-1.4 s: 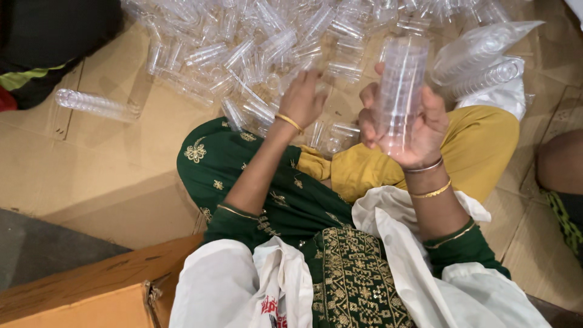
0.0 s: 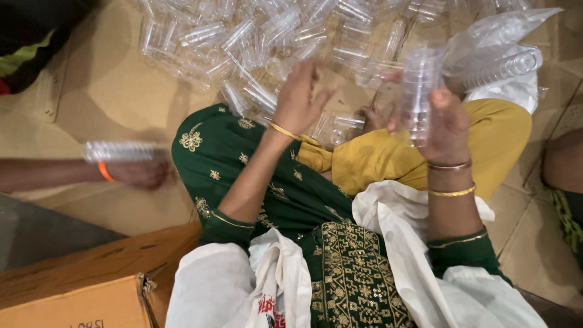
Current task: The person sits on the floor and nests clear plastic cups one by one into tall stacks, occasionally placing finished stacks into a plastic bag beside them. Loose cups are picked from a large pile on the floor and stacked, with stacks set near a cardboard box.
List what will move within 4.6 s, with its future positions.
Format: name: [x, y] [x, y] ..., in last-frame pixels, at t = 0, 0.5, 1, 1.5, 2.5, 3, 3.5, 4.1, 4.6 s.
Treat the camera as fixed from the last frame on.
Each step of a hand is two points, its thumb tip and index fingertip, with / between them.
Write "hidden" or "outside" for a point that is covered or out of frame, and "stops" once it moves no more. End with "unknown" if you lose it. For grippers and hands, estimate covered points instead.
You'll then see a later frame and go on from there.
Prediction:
tall stack of clear plastic cups: [420, 96] [410, 107] [395, 129] [431, 101] [427, 104] [423, 114] [421, 113] [346, 88] [341, 99]
short stack of clear plastic cups: [378, 75] [376, 95] [389, 91] [401, 87] [388, 75] [370, 90] [362, 87] hidden hidden
clear plastic cup: [349, 57] [349, 57] [349, 57] [351, 73] hidden hidden hidden hidden hidden
clear plastic cup: hidden [330, 112] [357, 115] hidden hidden hidden hidden hidden hidden
left hand: [329, 92]/[320, 67] [325, 126]/[323, 90] [357, 120]/[365, 93] [339, 80]/[350, 60] [352, 59]/[355, 26] [358, 84]/[353, 43] [357, 88]/[363, 70] [341, 90]/[335, 59] [345, 111]/[338, 84]
right hand: [439, 95]/[402, 76] [418, 107]/[398, 89] [413, 126]/[379, 109] [452, 96]/[425, 91] [449, 99]/[420, 93] [451, 109]/[409, 110] [449, 107]/[407, 106] [362, 135]/[378, 93] [351, 141]/[361, 98]

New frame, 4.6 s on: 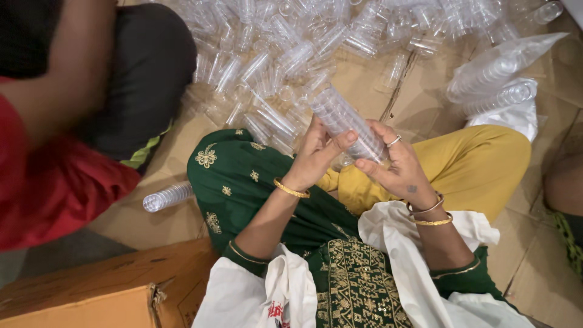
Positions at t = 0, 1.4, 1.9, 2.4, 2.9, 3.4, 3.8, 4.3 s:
tall stack of clear plastic cups: [348, 125] [333, 119] [338, 119] [353, 130] [355, 124] [364, 136] [367, 133] [350, 122]
left hand: [351, 137]/[345, 111] [326, 127]/[322, 84] [340, 136]/[332, 93] [353, 143]/[350, 84] [351, 140]/[345, 97] [338, 159]/[342, 108] [325, 158]/[324, 102] [336, 150]/[326, 91]
right hand: [357, 164]/[366, 124] [361, 163]/[394, 126] [361, 164]/[383, 117] [381, 164]/[359, 131] [385, 154]/[429, 123] [503, 147]/[447, 111] [502, 157]/[458, 111] [427, 147]/[449, 121]

